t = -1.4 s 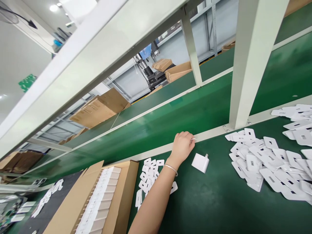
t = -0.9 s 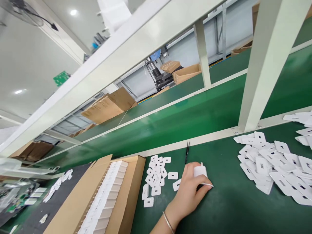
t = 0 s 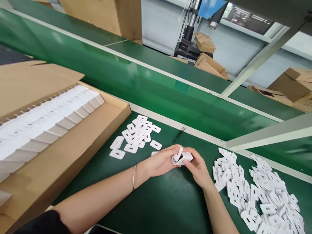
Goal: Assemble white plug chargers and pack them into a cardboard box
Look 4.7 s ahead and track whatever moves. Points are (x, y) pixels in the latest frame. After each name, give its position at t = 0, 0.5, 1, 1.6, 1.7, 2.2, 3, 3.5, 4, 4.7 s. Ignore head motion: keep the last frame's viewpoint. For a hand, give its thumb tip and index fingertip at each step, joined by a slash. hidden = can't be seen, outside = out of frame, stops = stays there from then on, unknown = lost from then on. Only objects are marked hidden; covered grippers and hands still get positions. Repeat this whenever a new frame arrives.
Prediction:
white plug charger body: (184, 158) (190, 164) (187, 159) (183, 167) (183, 168) (184, 164) (184, 163) (185, 163) stops
white slotted charger cover plate: (178, 153) (179, 159) (180, 158) (181, 162) (182, 163) (184, 157) (185, 157) (185, 159) (185, 161) (186, 163)
left hand: (182, 146)/(183, 153) (182, 150)/(188, 155) (182, 148)/(190, 149) (188, 156)/(190, 148) (189, 157)/(189, 152) (183, 153)/(182, 157) (179, 149)/(188, 159) (183, 153)/(188, 159) (182, 159)/(191, 154) (187, 160)/(194, 159)
right hand: (184, 160)/(181, 152) (195, 164)/(186, 155) (188, 159)/(184, 152) (187, 163)/(182, 152) (187, 164)/(182, 155) (189, 159)/(186, 154) (187, 161)/(185, 154) (187, 162)/(184, 155) (192, 156)/(182, 151) (194, 157)/(184, 151)

